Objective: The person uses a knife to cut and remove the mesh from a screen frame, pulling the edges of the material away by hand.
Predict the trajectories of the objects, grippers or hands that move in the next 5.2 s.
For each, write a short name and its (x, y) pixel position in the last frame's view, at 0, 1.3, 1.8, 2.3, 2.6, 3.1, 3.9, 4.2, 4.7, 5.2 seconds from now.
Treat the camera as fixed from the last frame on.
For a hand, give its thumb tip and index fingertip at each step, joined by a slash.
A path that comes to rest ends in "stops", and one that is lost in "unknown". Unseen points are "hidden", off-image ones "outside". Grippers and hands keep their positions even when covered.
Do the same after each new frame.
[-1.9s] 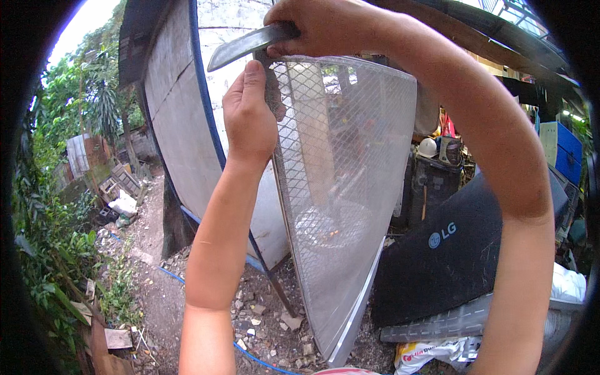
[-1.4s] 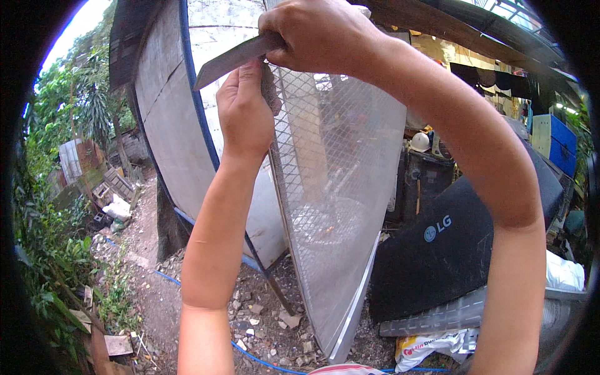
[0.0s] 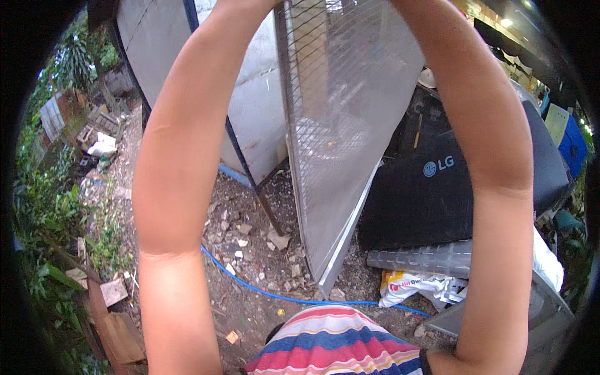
metal-framed mesh screen: (342, 108) hidden (320, 91) (338, 47) (363, 50) (362, 63) (357, 71) (345, 80) (343, 83) (352, 79)
right hand: outside (289, 144)/(300, 139) (299, 133)/(314, 126) (388, 113)/(385, 92) outside outside outside outside outside outside

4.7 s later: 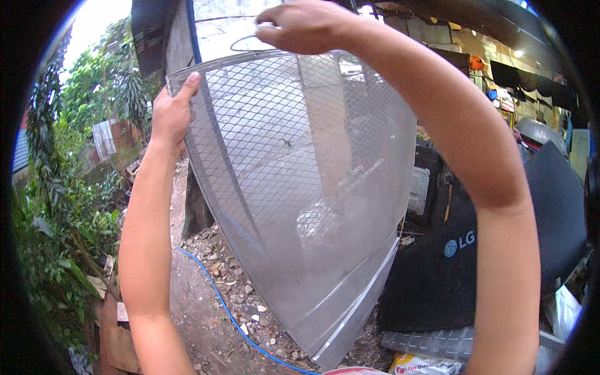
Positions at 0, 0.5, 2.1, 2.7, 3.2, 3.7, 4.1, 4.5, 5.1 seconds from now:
metal-framed mesh screen: (307, 183) (320, 176) (305, 187) (285, 178) (284, 172) (282, 166) (316, 156) (307, 175) (347, 171)
thin black rubber spline cord: (239, 41) hidden hidden (291, 113) hidden hidden hidden (348, 73) hidden
left hand: (195, 73)/(197, 78) (227, 59)/(177, 26) (238, 74)/(224, 61) (238, 80)/(229, 70) unknown
right hand: (262, 32)/(272, 21) (256, 52)/(256, 48) (278, 60)/(272, 36) (246, 77)/(270, 72) unknown

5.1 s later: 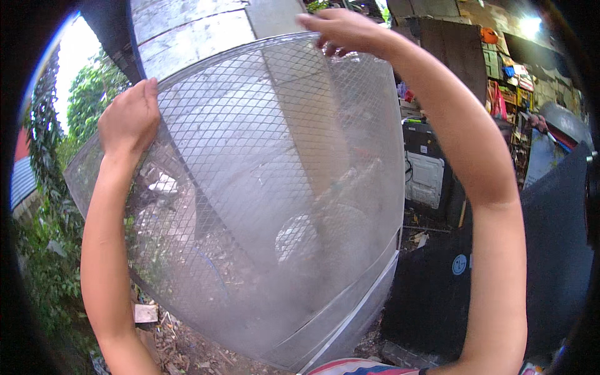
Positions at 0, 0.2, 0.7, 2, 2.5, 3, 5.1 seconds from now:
metal-framed mesh screen: (267, 202) (281, 198) (293, 189) (307, 179) (311, 165) (317, 162) hidden
left hand: (151, 81)/(145, 87) (167, 68)/(157, 78) (266, 31)/(244, 43) (326, 33)/(307, 30) (314, 40)/(295, 44) (304, 38)/(284, 43) unknown
right hand: (297, 22)/(311, 32) (264, 39)/(297, 40) (268, 43)/(277, 38) (332, 31)/(329, 25) (406, 38)/(405, 39) (374, 39)/(375, 40) (436, 166)/(431, 169)

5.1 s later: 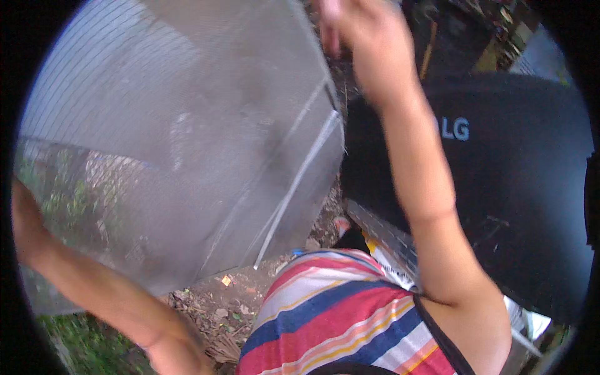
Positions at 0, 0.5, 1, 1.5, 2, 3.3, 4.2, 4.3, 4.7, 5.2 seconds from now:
metal-framed mesh screen: hidden (153, 199) (145, 181) (109, 208) (109, 208) (109, 208) (139, 70) (139, 72) (139, 60) (142, 58)
knife with pale handle: hidden hidden hidden hidden hidden (167, 179) (349, 31) (342, 15) hidden hidden
right hand: outside/(323, 6) (304, 208)/(304, 194) (252, 235)/(243, 205) (322, 223)/(330, 202) (343, 271)/(357, 264) (156, 227)/(140, 183) (345, 54)/(347, 34) (342, 35)/(343, 13) unknown

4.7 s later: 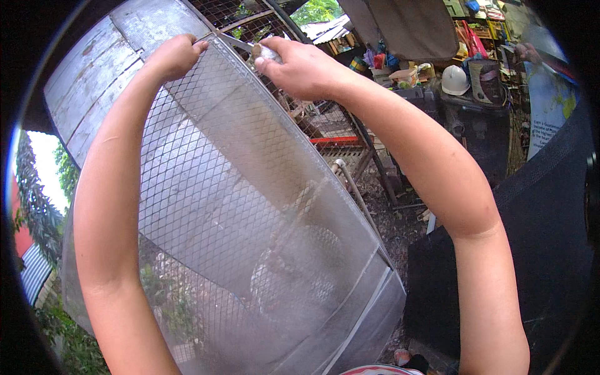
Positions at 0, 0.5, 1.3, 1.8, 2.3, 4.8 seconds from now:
metal-framed mesh screen: (234, 225) (236, 225) (230, 224) (231, 222) (230, 212) hidden
knife with pale handle: (253, 50) (246, 50) (229, 40) (237, 57) (252, 31) (394, 268)
right hand: (256, 63)/(266, 44) (248, 61)/(259, 43) (241, 53)/(251, 52) (256, 88)/(251, 59) (262, 36)/(270, 26) (395, 277)/(393, 263)

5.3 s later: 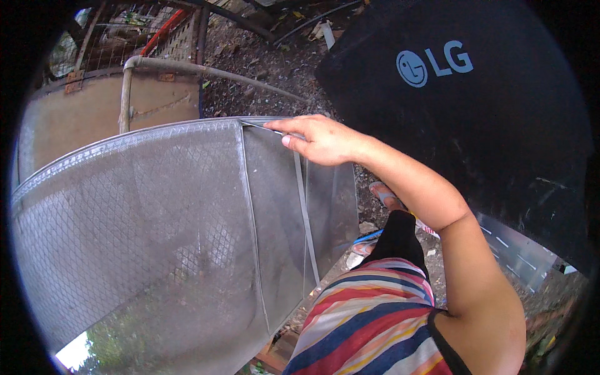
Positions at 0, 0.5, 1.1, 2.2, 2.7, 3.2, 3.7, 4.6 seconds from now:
metal-framed mesh screen: hidden hidden (220, 243) (212, 234) (211, 233) (211, 239) (211, 234) (210, 231)
knife with pale handle: (274, 131) (265, 126) (265, 132) (275, 130) (274, 120) (260, 140) (283, 142) (272, 127)
right hand: (284, 141)/(267, 126) (275, 128)/(259, 118) (277, 137)/(260, 127) (283, 136)/(273, 127) (279, 123)/(271, 119) (278, 159)/(266, 140) (292, 152)/(282, 135) (287, 130)/(288, 126)

